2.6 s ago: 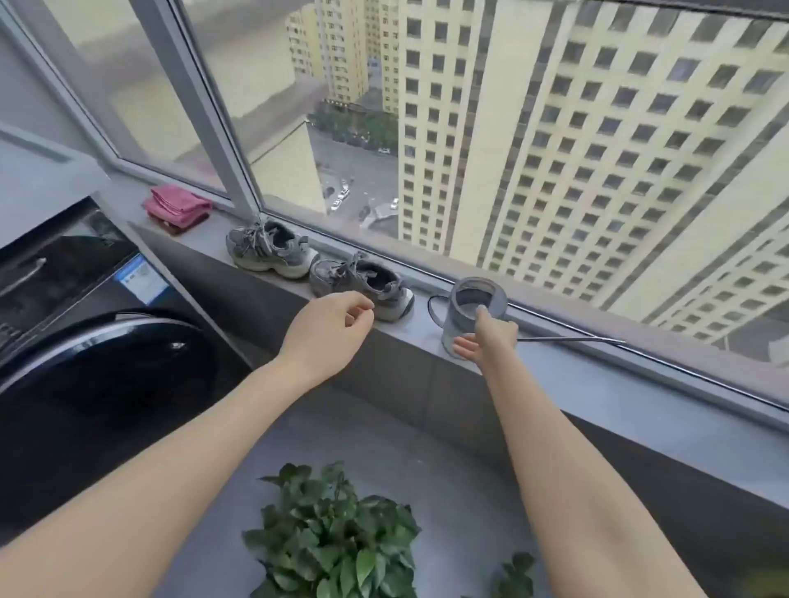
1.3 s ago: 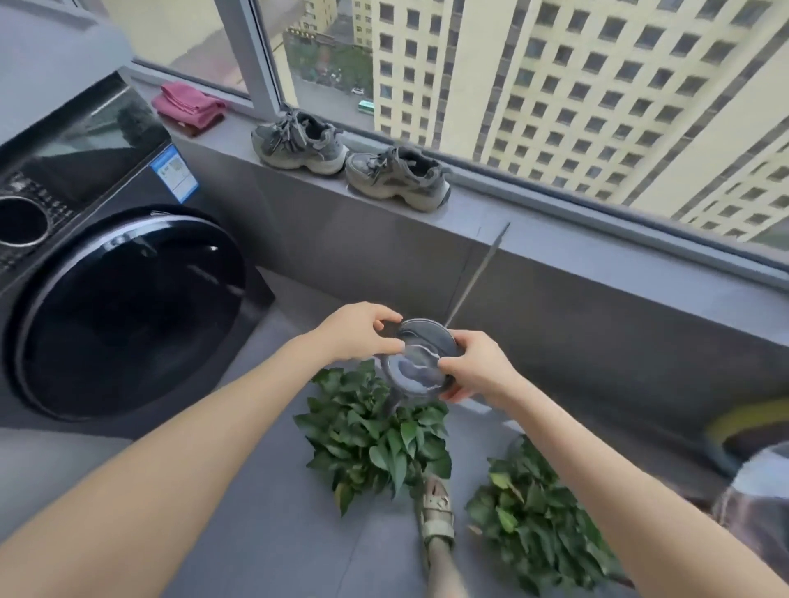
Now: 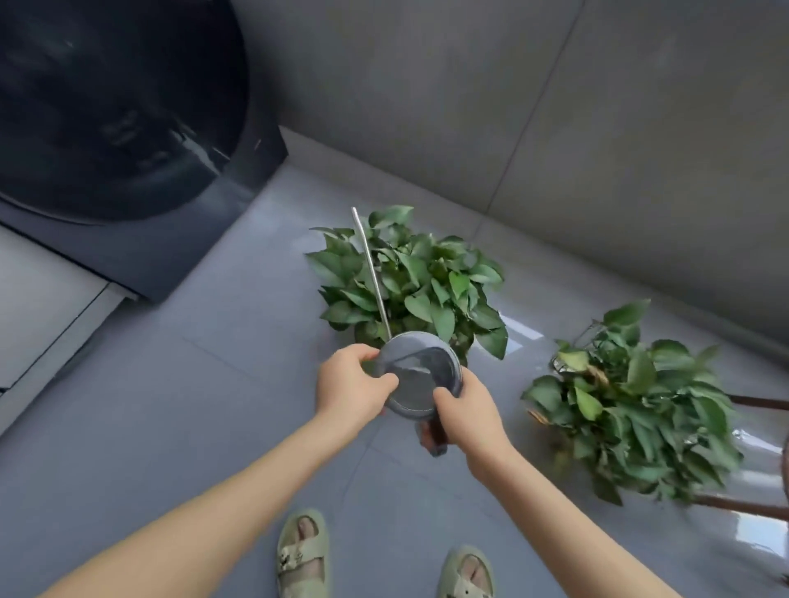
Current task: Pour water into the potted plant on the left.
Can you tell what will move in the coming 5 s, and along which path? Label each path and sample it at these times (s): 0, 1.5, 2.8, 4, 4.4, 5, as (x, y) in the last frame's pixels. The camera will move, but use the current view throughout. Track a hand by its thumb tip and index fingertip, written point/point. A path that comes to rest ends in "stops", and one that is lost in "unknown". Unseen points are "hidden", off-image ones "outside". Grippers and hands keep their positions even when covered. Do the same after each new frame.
translucent gray watering can: (418, 375) (499, 452) (471, 434) (465, 429) (468, 428) (476, 426)
left hand: (390, 376)/(388, 351) (393, 367)/(411, 347) (389, 337)/(412, 328) (383, 330)/(403, 331) stops
right hand: (444, 400)/(429, 385) (520, 460)/(507, 451) (492, 437)/(488, 434) (484, 420)/(483, 426) (484, 412)/(486, 419) (490, 408)/(491, 415)

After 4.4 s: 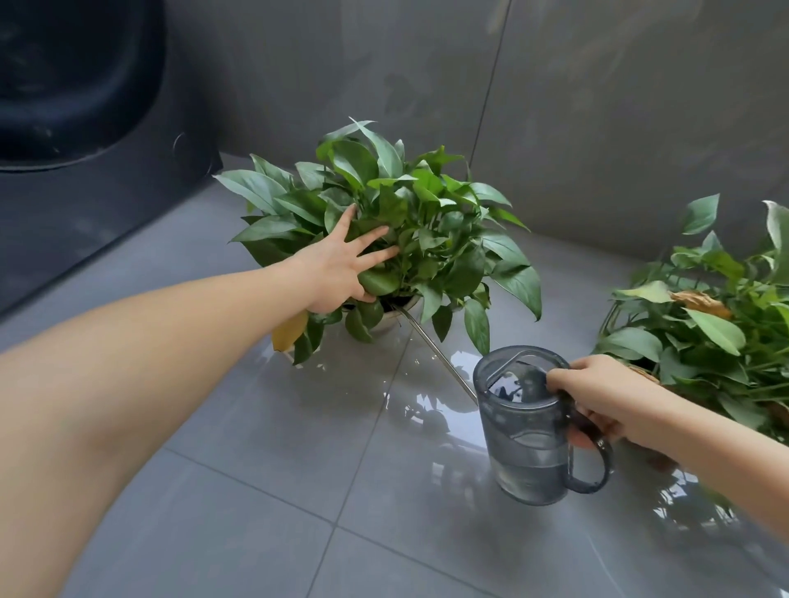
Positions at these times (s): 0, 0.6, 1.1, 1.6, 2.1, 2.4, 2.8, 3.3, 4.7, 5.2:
translucent gray watering can: (525, 425) (538, 420) (547, 418) (553, 419) (557, 417) (558, 418) (558, 415) (558, 415) (557, 413) (555, 409)
right hand: (548, 384)/(555, 399) (557, 373)/(559, 392) (567, 369)/(572, 391) (576, 373)/(583, 394) (578, 370)/(585, 392) (577, 371)/(587, 393) (579, 370)/(588, 392) (581, 370)/(586, 389) (578, 366)/(585, 386) (577, 359)/(580, 379)

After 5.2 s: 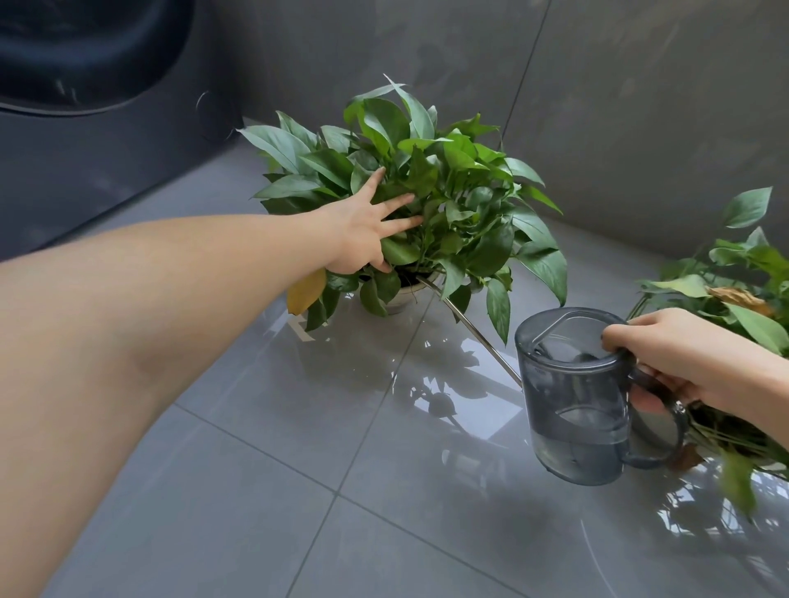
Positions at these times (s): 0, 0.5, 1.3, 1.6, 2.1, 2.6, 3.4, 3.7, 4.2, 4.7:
right hand: (606, 345)/(606, 367) (609, 346)/(609, 367) (613, 346)/(616, 368) (614, 345)/(619, 365) (614, 343)/(620, 365) (615, 344)/(613, 365) (606, 339)/(609, 356) (608, 339)/(610, 353) (601, 335)/(605, 347) (602, 333)/(606, 345)

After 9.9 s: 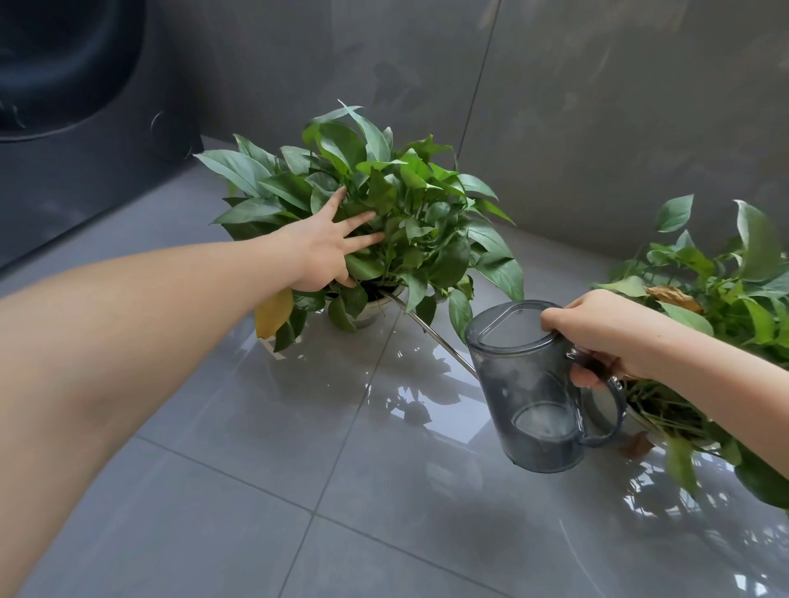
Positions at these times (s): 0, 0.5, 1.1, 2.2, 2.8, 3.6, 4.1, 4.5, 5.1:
translucent gray watering can: (528, 386) (527, 384) (527, 385) (521, 381) (531, 375) (530, 370) (530, 367) stops
left hand: (330, 260)/(362, 281) (330, 259)/(363, 282) (329, 260)/(362, 281) (328, 260)/(362, 283) (329, 258)/(362, 280) (325, 257)/(361, 280) (341, 263)/(384, 279) (336, 261)/(371, 283) (336, 260)/(367, 281)
right hand: (550, 324)/(560, 339) (547, 320)/(554, 337) (543, 317)/(551, 335) (523, 300)/(533, 283) (531, 291)/(532, 291) (532, 277)/(532, 282) (533, 273)/(534, 272) (535, 270)/(537, 272) (527, 268)/(525, 281)

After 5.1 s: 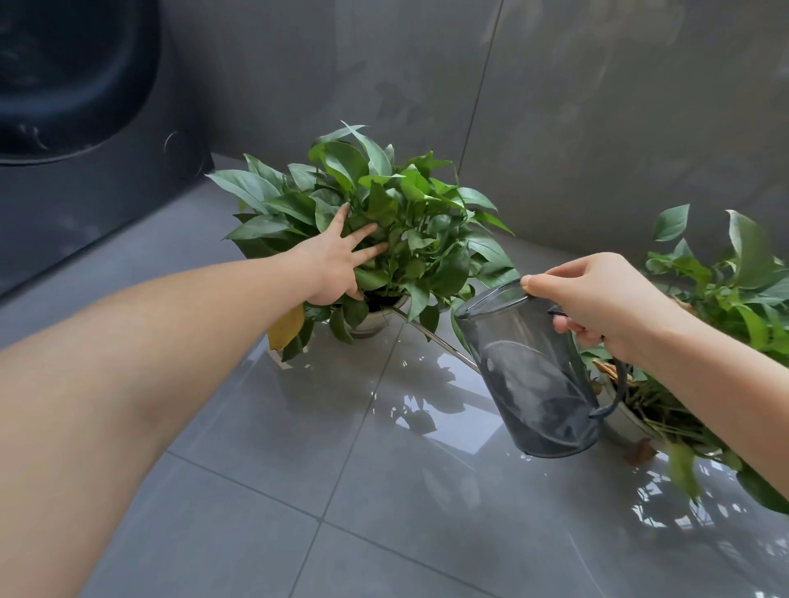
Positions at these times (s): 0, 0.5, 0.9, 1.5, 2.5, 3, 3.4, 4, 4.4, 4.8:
translucent gray watering can: (528, 370) (526, 364) (526, 361) (528, 357) (530, 354) (528, 353) (528, 352) (529, 359) (529, 361) (527, 384)
right hand: (524, 277)/(523, 290) (520, 272)/(528, 292) (517, 267)/(529, 288) (517, 256)/(524, 276) (517, 249)/(526, 273) (516, 248)/(524, 260) (514, 247)/(525, 268) (525, 258)/(536, 281) (527, 266)/(530, 280) (541, 312)/(538, 315)

